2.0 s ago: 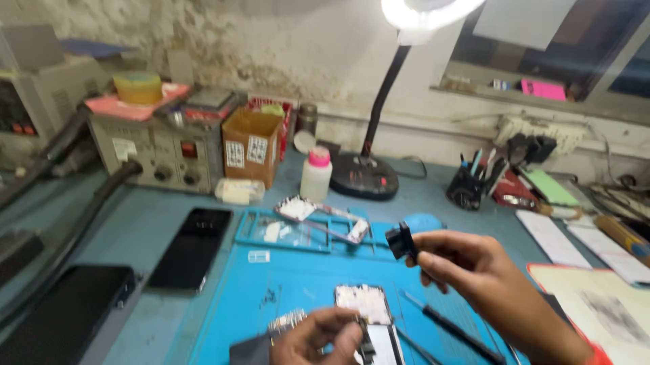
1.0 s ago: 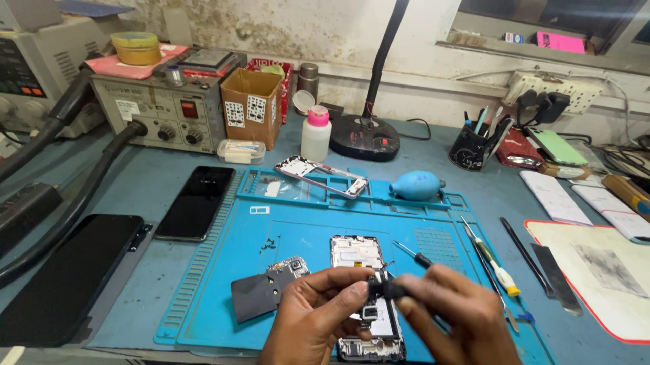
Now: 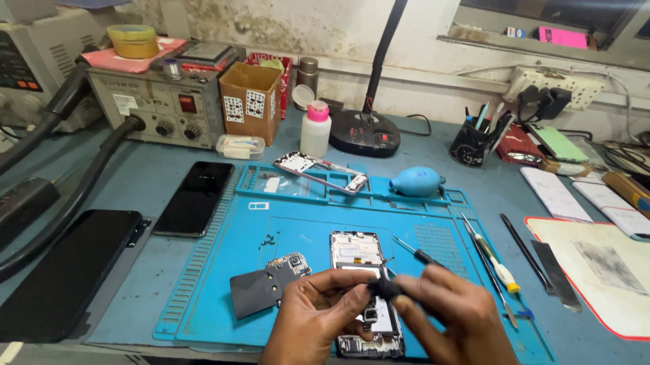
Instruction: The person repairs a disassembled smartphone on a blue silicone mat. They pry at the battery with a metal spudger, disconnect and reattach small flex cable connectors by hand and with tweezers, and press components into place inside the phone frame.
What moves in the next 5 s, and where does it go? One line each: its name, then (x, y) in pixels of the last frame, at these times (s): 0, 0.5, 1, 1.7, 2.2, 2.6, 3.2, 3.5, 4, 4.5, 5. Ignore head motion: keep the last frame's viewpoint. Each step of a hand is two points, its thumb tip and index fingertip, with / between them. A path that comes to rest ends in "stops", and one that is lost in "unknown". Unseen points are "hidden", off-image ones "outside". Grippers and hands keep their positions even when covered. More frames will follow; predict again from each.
black cleaning brush: (425, 312) (419, 315) (432, 313) (434, 321) (433, 334) (434, 327) (435, 330) (469, 322) (464, 332) (420, 344) (434, 345)
small charging port circuit board: (371, 303) (365, 305) (376, 313) (381, 323) (379, 326) (383, 327) (379, 327) (374, 313) (379, 295) (382, 284) (377, 291)
left hand: (364, 288)/(373, 278) (363, 292)/(371, 284) (367, 299)/(376, 289) (370, 307)/(379, 299) (371, 309)/(381, 300) (372, 310)/(382, 301) (370, 312)/(380, 304) (367, 305)/(372, 284) (363, 294)/(359, 293) (370, 300)/(364, 298) (358, 295)/(351, 293)
right hand: (399, 301)/(399, 279) (398, 306)/(395, 285) (405, 310)/(404, 288) (408, 320)/(406, 298) (409, 323)/(405, 299) (408, 326)/(405, 299) (415, 325)/(413, 302) (437, 310)/(436, 284) (433, 321)/(435, 297) (409, 321)/(412, 301) (418, 327)/(425, 312)

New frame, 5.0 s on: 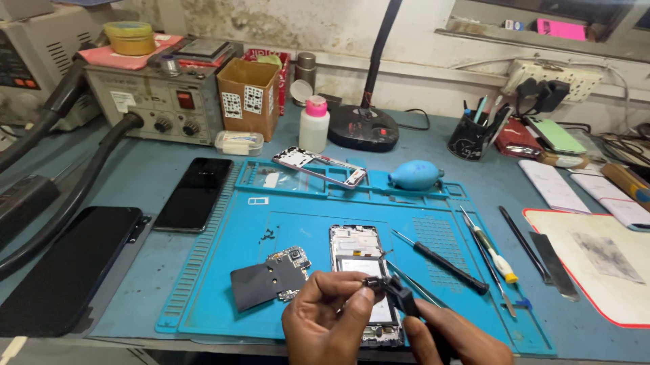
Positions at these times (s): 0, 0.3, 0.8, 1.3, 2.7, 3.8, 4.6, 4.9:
black cleaning brush: (435, 338) (476, 333) (482, 337) (440, 332) (419, 351) (432, 348) (441, 330) (442, 331)
small charging port circuit board: (378, 285) (363, 291) (360, 286) (381, 312) (358, 299) (380, 318) (372, 318) (376, 322)
left hand: (359, 289)/(352, 287) (346, 281)/(345, 262) (367, 304)/(366, 263) (383, 321)/(383, 275) (372, 319)/(367, 277) (376, 331)/(375, 283) (375, 336)/(375, 293) (369, 330)/(377, 299)
right hand: (419, 320)/(426, 305) (448, 312)/(446, 298) (456, 322)/(455, 296) (413, 323)/(414, 299) (401, 328)/(407, 306) (407, 332)/(412, 315) (415, 320)/(414, 296) (412, 322)/(411, 301)

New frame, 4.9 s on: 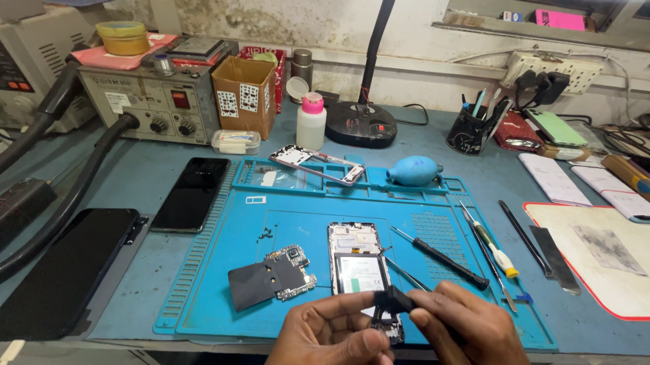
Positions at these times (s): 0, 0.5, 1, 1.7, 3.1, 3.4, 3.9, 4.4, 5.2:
black cleaning brush: (444, 327) (438, 325) (420, 219) (416, 224) (412, 221) (437, 218) (527, 233) (534, 267) (534, 267)
small charging port circuit board: (377, 319) (372, 322) (343, 291) (343, 290) (339, 289) (342, 288) (350, 298) (393, 334) (396, 338)
left hand: (370, 328)/(378, 297) (369, 332)/(374, 299) (355, 304)/(346, 262) (357, 303)/(348, 264) (354, 301)/(343, 262) (355, 301)/(343, 263) (350, 299)/(331, 287) (373, 334)/(368, 323) (384, 348)/(385, 323)
right hand: (414, 319)/(412, 298) (414, 312)/(412, 292) (386, 235)/(380, 223) (386, 238)/(378, 230) (381, 232)/(375, 224) (406, 234)/(394, 222) (496, 227)/(498, 212) (411, 351)/(408, 315) (415, 351)/(411, 335)

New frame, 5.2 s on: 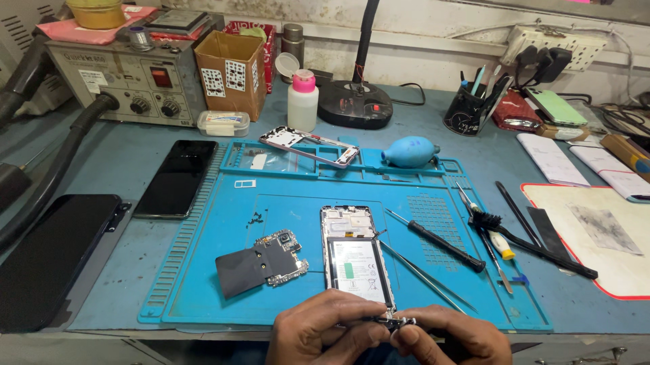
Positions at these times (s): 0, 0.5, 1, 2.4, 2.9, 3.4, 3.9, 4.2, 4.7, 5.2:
small charging port circuit board: (391, 321) (391, 325) (392, 328) (388, 327) (383, 328) (385, 332) (384, 341) stops
left hand: (379, 332)/(380, 307) (368, 328)/(367, 302) (369, 328)/(362, 295) (362, 337)/(367, 314) (353, 321)/(361, 306) (363, 333)/(368, 311) (359, 345)/(366, 322) (364, 350)/(369, 328) (363, 348)/(367, 331) (362, 357)/(368, 336)
right hand: (410, 333)/(406, 318) (404, 338)/(402, 320) (403, 338)/(401, 323) (402, 337)/(400, 324) (403, 341)/(401, 328) (402, 345)/(397, 333) (400, 355)/(396, 340) stops

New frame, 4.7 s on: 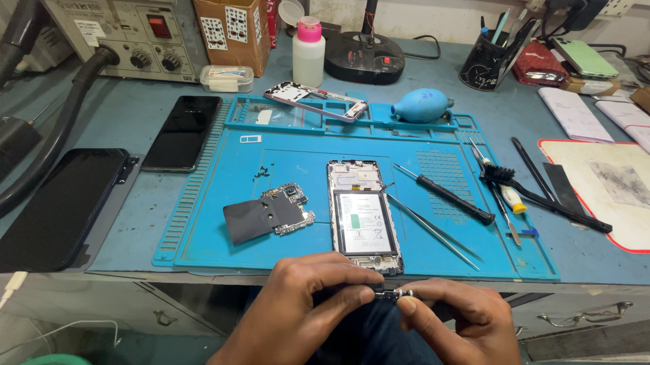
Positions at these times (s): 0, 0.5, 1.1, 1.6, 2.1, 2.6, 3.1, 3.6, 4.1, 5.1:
small charging port circuit board: (390, 294) (389, 291) (389, 292) (388, 289) (386, 288) (381, 293) (381, 293) (389, 300) (383, 299) (380, 284)
left hand: (370, 296)/(374, 281) (368, 303)/(375, 285) (370, 303)/(378, 287) (368, 290)/(371, 285) (369, 300)/(372, 291) (372, 310)/(376, 291) (374, 306)/(378, 291) (375, 309)/(375, 290) (376, 317)/(373, 272) (365, 300)/(357, 266)
right hand: (406, 304)/(400, 294) (403, 302)/(398, 292) (401, 302)/(397, 292) (402, 297)/(397, 288) (398, 298)/(392, 289) (396, 301)/(390, 289) (396, 302)/(391, 291) (397, 316)/(403, 282) (392, 314)/(404, 279) (399, 295)/(407, 279)

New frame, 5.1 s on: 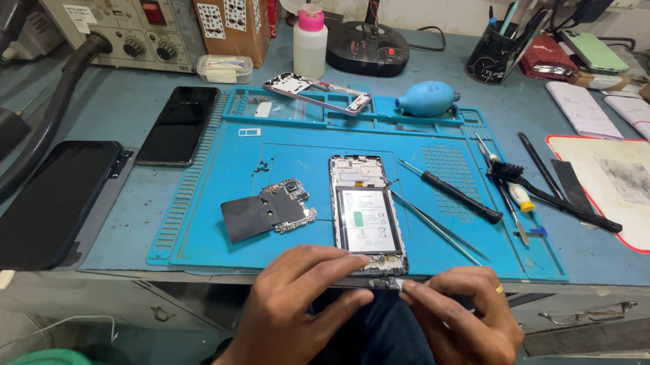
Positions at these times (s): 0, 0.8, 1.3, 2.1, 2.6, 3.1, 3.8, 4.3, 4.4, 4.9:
small charging port circuit board: (384, 284) (386, 276) (383, 268) (368, 268) (368, 265) (381, 269) stops
left hand: (368, 301)/(360, 266) (374, 291)/(368, 276) (373, 282)/(368, 268) (347, 283)/(344, 266) (344, 281)/(340, 264) (373, 284)/(368, 269) (372, 276)/(368, 262) (371, 281)/(371, 264) (370, 282)/(373, 257) (372, 283)/(376, 262)
right hand: (403, 295)/(411, 279) (404, 288)/(407, 274) (400, 281)/(406, 263) (396, 271)/(400, 236) (396, 264)/(394, 238) (405, 251)/(403, 238) (406, 250)/(402, 238) (407, 249)/(401, 239) (407, 249)/(401, 239) (406, 248)/(406, 243)

